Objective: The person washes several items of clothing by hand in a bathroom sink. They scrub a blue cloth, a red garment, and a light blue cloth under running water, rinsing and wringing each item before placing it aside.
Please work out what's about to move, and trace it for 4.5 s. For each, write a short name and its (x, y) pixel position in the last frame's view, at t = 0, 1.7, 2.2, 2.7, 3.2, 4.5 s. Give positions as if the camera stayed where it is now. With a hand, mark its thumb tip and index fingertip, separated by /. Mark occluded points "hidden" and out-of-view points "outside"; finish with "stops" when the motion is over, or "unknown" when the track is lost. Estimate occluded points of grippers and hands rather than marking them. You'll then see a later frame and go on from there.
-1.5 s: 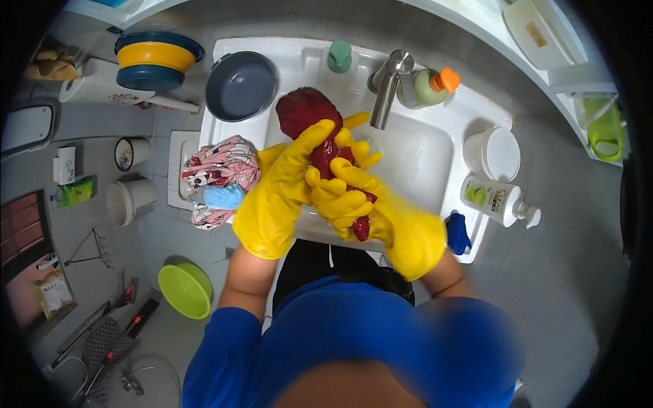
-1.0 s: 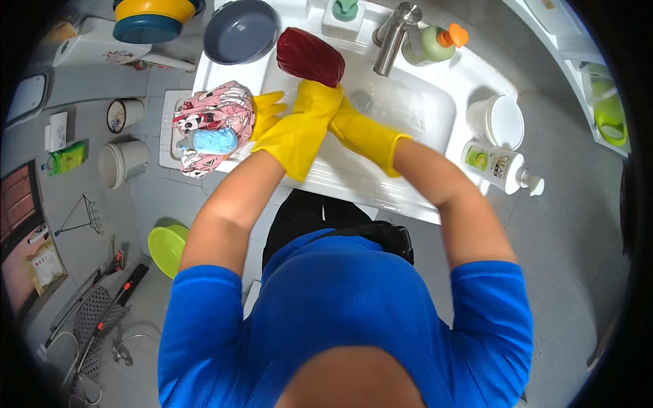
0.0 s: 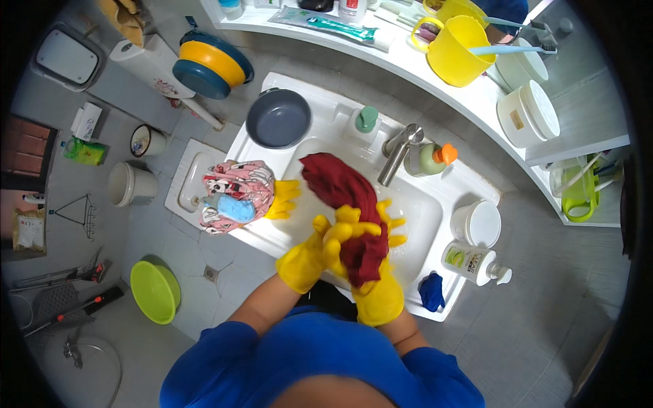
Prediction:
dark red garment: (352, 204) (346, 205) (336, 257) (348, 230) (356, 196) (354, 220)
left hand: (352, 258)/(363, 223) (329, 180)/(365, 161) (356, 205)/(348, 196) (354, 204)/(350, 199) (320, 180)/(370, 156) (330, 165)/(366, 160)
right hand: (376, 200)/(337, 185) (377, 223)/(339, 214) (315, 227)/(314, 229) (339, 220)/(331, 217) (377, 221)/(338, 226) (395, 221)/(355, 230)

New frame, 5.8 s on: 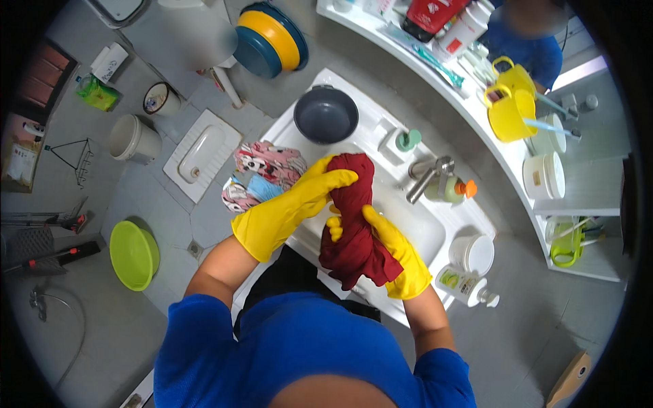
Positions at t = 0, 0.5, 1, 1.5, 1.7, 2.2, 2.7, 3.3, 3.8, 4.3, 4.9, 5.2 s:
dark red garment: (354, 219) (344, 140) (329, 118) stops
light blue underwear with gray waistband: (263, 189) (263, 189) (263, 189) (263, 189) (263, 189) (263, 189) (257, 169) (363, 220) (390, 244) (399, 256) (390, 246) (401, 227)
left hand: (352, 175)/(356, 160) (316, 96)/(313, 70) (316, 103)/(323, 83) (342, 142)/(342, 131) (374, 236)/(372, 228) (356, 254)/(356, 246) (266, 170)/(259, 159) (353, 189)/(372, 201) (379, 239)/(385, 231) (385, 238)/(390, 239) (370, 222)/(385, 203) (339, 179)/(351, 168)
right hand: (369, 207)/(344, 205) (375, 175)/(354, 170) (335, 115)/(352, 100) (389, 119)/(376, 109) (407, 145)/(388, 131) (389, 180)/(379, 175) (355, 215)/(349, 210) (406, 250)/(400, 236) (396, 257)/(402, 243) (406, 264)/(411, 247) (420, 250)/(411, 249) (433, 265)/(435, 258)

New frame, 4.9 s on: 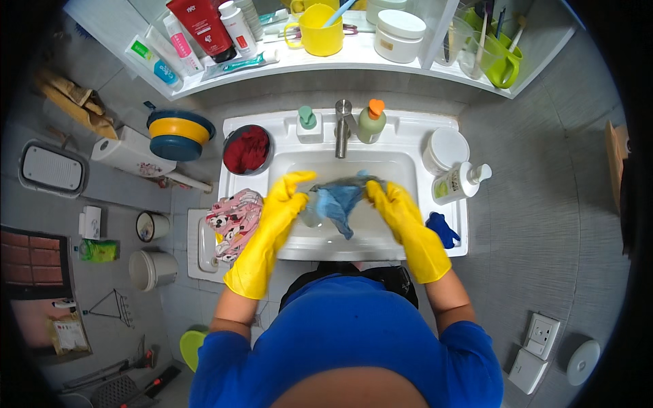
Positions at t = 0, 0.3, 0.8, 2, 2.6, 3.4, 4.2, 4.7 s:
light blue underwear with gray waistband: (337, 202) (338, 182) (346, 204) (351, 202) (341, 191) (326, 192) (341, 217) (334, 195)
left hand: (306, 197)/(308, 175) (272, 186)/(276, 172) (279, 179)/(287, 165) (318, 225)/(323, 217) (317, 188)/(319, 194) (319, 200)/(323, 186) (330, 198)/(323, 198) (331, 190)/(342, 187)
right hand: (369, 186)/(366, 192) (393, 189)/(393, 183) (404, 174)/(404, 172) (362, 211)/(362, 210) (372, 172)/(371, 180) (338, 198)/(332, 175) (353, 204)/(357, 197) (319, 209)/(321, 200)

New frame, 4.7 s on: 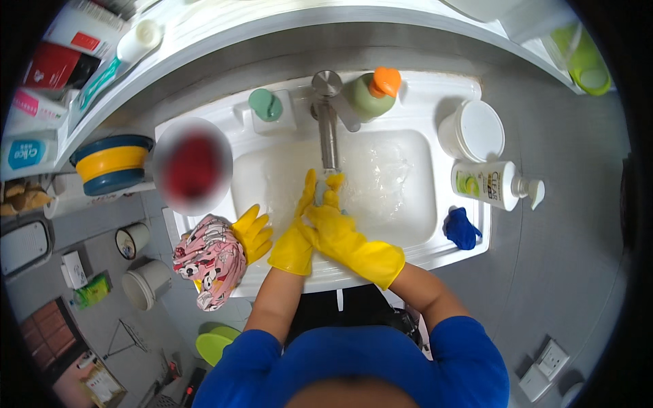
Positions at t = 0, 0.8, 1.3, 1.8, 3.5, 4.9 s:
light blue underwear with gray waistband: (323, 193) (329, 214) (334, 216) (318, 199) (319, 205) (335, 215)
left hand: (318, 185)/(331, 177) (322, 185)/(330, 183) (316, 188)/(321, 186) (310, 188)/(319, 185) (316, 199)/(307, 199) (311, 206)/(316, 193)
right hand: (307, 219)/(308, 204) (330, 192)/(334, 183) (333, 175)/(335, 166) (312, 201)/(313, 188) (332, 183)/(337, 170) (321, 199)/(314, 197)

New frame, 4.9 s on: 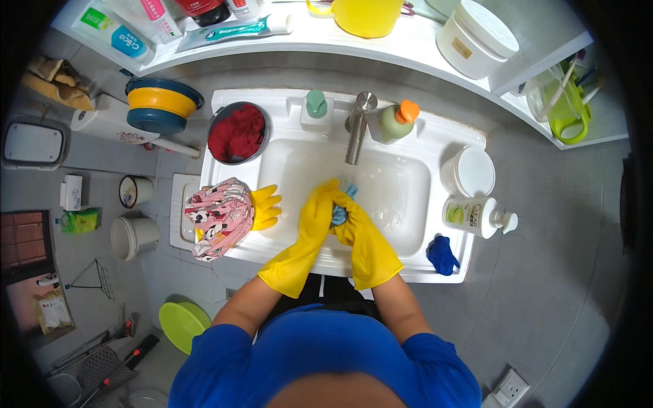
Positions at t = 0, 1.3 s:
light blue underwear with gray waistband: (341, 208) (313, 179)
left hand: (325, 193)/(331, 186) (324, 172)/(317, 174)
right hand: (334, 192)/(327, 190) (319, 204)/(325, 208)

